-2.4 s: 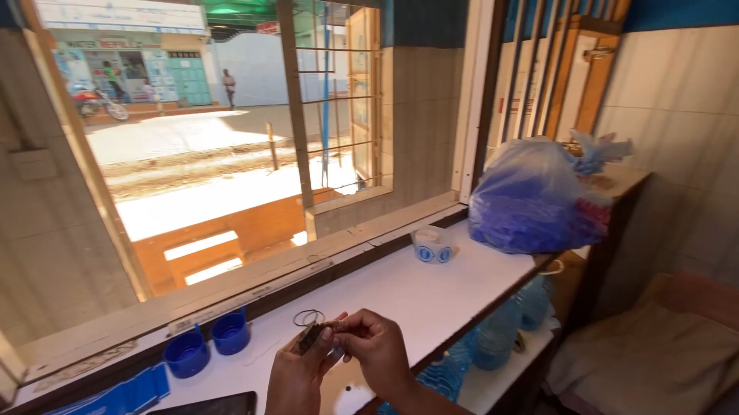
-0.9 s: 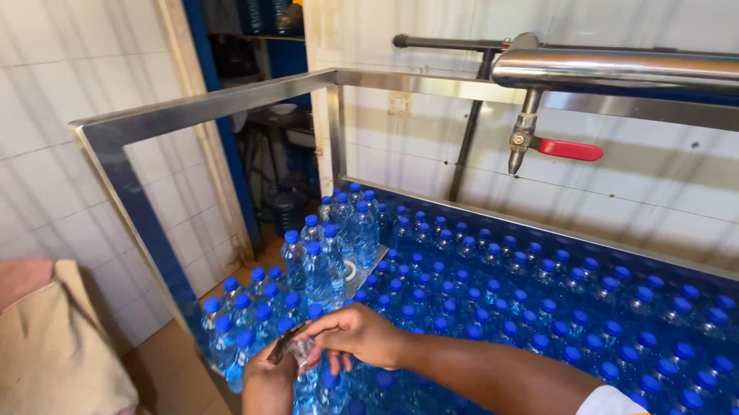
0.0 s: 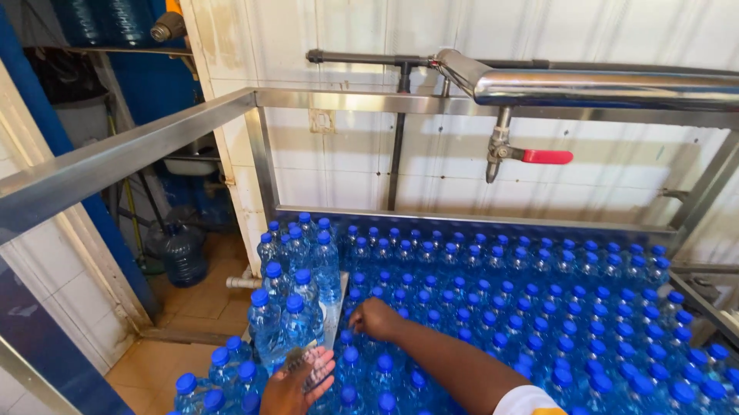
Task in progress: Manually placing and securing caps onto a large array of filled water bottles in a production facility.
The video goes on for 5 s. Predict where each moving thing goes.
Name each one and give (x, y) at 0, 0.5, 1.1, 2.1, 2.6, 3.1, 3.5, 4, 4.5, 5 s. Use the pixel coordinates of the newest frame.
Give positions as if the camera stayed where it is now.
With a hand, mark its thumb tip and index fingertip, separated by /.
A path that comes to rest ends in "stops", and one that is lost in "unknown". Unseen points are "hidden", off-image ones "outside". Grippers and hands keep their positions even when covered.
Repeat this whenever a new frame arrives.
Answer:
stack of clear plastic cap seals: (301, 361) (307, 351) (306, 349) (311, 356) (312, 364) (312, 366) (320, 358) (309, 360) (309, 370) (307, 369)
left hand: (312, 350)/(322, 350) (312, 345)/(319, 342) (324, 342)/(317, 340) (325, 343)/(330, 345) (319, 358)/(326, 351) (324, 351)/(319, 349) (331, 346)/(331, 343) (321, 350)/(324, 349) (330, 354)/(330, 357) (320, 356)/(323, 356)
right hand: (353, 332)/(347, 328) (362, 347)/(339, 340) (343, 312)/(336, 306) (364, 305)/(357, 304) (349, 308)/(347, 314) (341, 323)/(331, 320) (338, 338)/(339, 344) (352, 298)/(344, 299) (356, 291)/(356, 282) (355, 292)/(351, 291)

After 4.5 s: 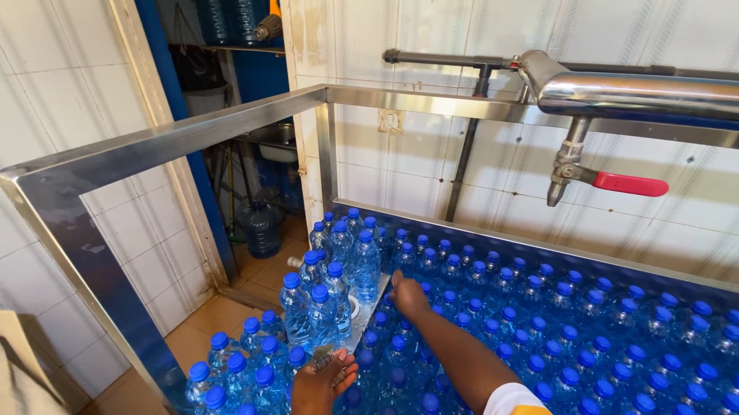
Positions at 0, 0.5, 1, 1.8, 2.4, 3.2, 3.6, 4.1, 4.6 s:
stack of clear plastic cap seals: (322, 359) (320, 357) (323, 359) (326, 353) (323, 354) (324, 367) (322, 362) (320, 356) (336, 351)
left hand: (345, 349)/(345, 352) (333, 348)/(338, 349) (320, 349)/(333, 344) (337, 344)/(333, 342) (336, 351)/(333, 354) (328, 362)/(340, 365) (323, 356)/(335, 356) (322, 353)/(330, 355) (348, 346)/(350, 341)
right hand: (392, 294)/(394, 286) (390, 295)/(387, 293) (383, 315)/(380, 290) (345, 339)/(347, 347) (356, 341)/(344, 344) (392, 274)/(390, 283) (373, 312)/(373, 287) (364, 335)/(361, 305) (358, 345)/(361, 340)

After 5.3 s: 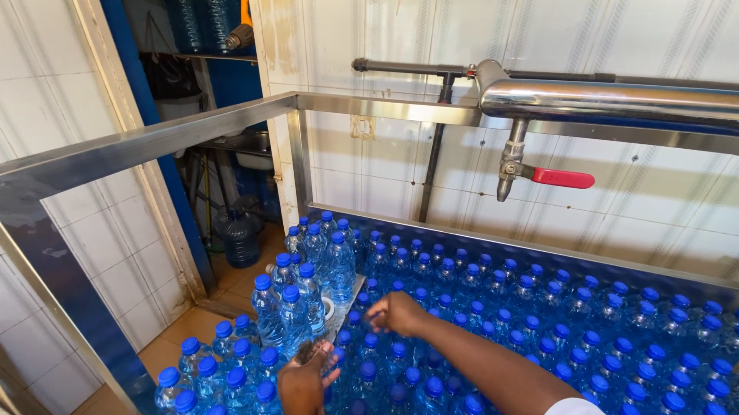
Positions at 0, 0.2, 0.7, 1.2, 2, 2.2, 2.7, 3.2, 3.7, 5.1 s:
left hand: (323, 345)/(324, 347) (322, 343)/(324, 344) (319, 343)/(324, 345) (330, 343)/(334, 342) (331, 355)/(332, 351) (328, 359)/(332, 351) (328, 351)/(326, 352) (341, 353)/(338, 355) (329, 350)/(325, 364) (326, 357)/(323, 356)
right hand: (370, 321)/(363, 319) (381, 332)/(372, 331) (369, 366)/(353, 334) (339, 343)/(339, 329) (394, 310)/(388, 310) (379, 312)/(373, 314) (376, 339)/(368, 312) (338, 363)/(336, 345) (342, 366)/(337, 364) (338, 334)/(335, 322)

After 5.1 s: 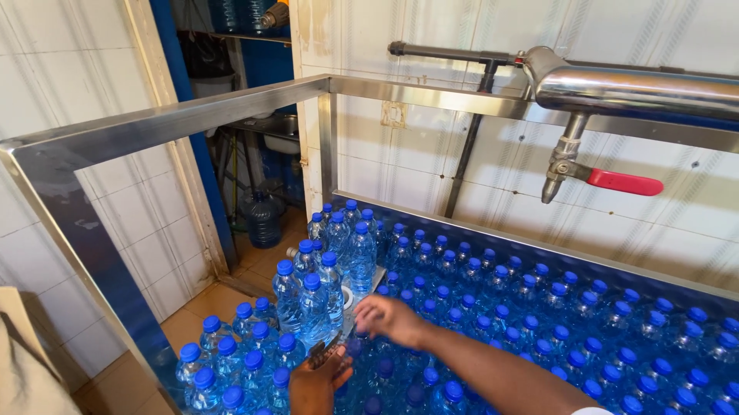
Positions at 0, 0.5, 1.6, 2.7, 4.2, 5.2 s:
stack of clear plastic cap seals: (323, 352) (325, 354) (322, 360) (335, 361) (352, 392) (326, 378)
single clear plastic cap seal: hidden hidden hidden (360, 335) (425, 362) hidden
left hand: (343, 349)/(339, 347) (345, 347)/(344, 351) (336, 354)/(343, 355) (358, 354)/(356, 350) (367, 381)/(373, 376) (343, 372)/(352, 372)
right hand: (356, 327)/(354, 314) (347, 347)/(349, 345) (416, 280)/(415, 273) (363, 353)/(361, 334) (422, 369)/(416, 365) (389, 345)/(374, 314)

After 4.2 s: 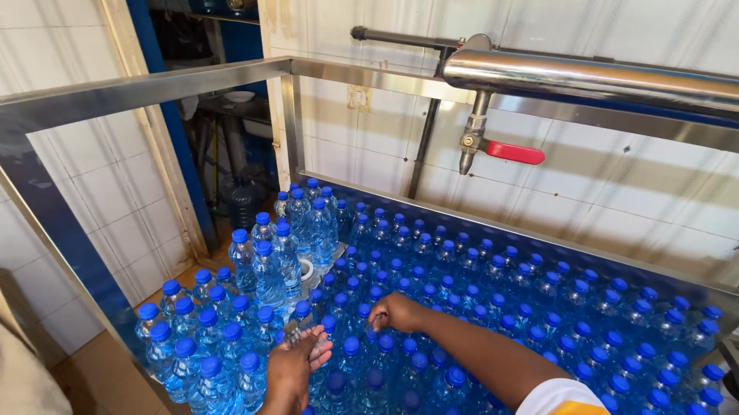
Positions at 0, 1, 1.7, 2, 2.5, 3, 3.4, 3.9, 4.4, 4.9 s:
stack of clear plastic cap seals: (300, 340) (280, 332) (271, 338) (279, 336) (294, 327) (333, 323) (319, 330) stops
left hand: (313, 331)/(321, 329) (295, 326)/(304, 327) (290, 332)/(299, 336) (290, 325)/(301, 332) (312, 320)/(312, 317) (347, 321)/(343, 315) (332, 321)/(337, 322) (320, 327)/(331, 324) (324, 324)/(323, 323) (334, 325)/(330, 330)
right hand: (372, 328)/(367, 324) (340, 304)/(329, 278) (327, 276)/(331, 255) (338, 268)/(345, 249) (317, 330)/(312, 300) (355, 322)/(356, 317) (378, 297)/(371, 301) (362, 301)/(363, 302) (346, 318)/(340, 297) (340, 316)/(340, 318)

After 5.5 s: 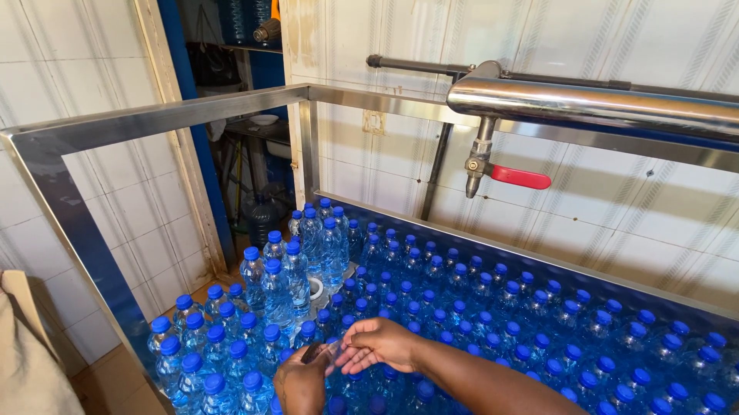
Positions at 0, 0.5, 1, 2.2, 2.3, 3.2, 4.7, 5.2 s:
stack of clear plastic cap seals: (315, 353) (322, 355) (320, 348) (312, 357) (309, 356) (315, 353) (316, 367) (301, 365)
single clear plastic cap seal: hidden hidden hidden (343, 352) (335, 353) (389, 295) hidden hidden
left hand: (327, 347)/(326, 346) (338, 353)/(340, 354) (326, 348)/(330, 348) (322, 349)/(323, 350) (321, 348)/(324, 349) (331, 355)/(330, 355) (332, 358)/(330, 360) (310, 359)/(321, 358)
right hand: (343, 340)/(341, 349) (377, 310)/(373, 304) (387, 305)/(386, 312) (347, 338)/(349, 338) (353, 347)/(345, 352) (387, 296)/(388, 300) (346, 364)/(330, 366) (409, 285)/(404, 284)

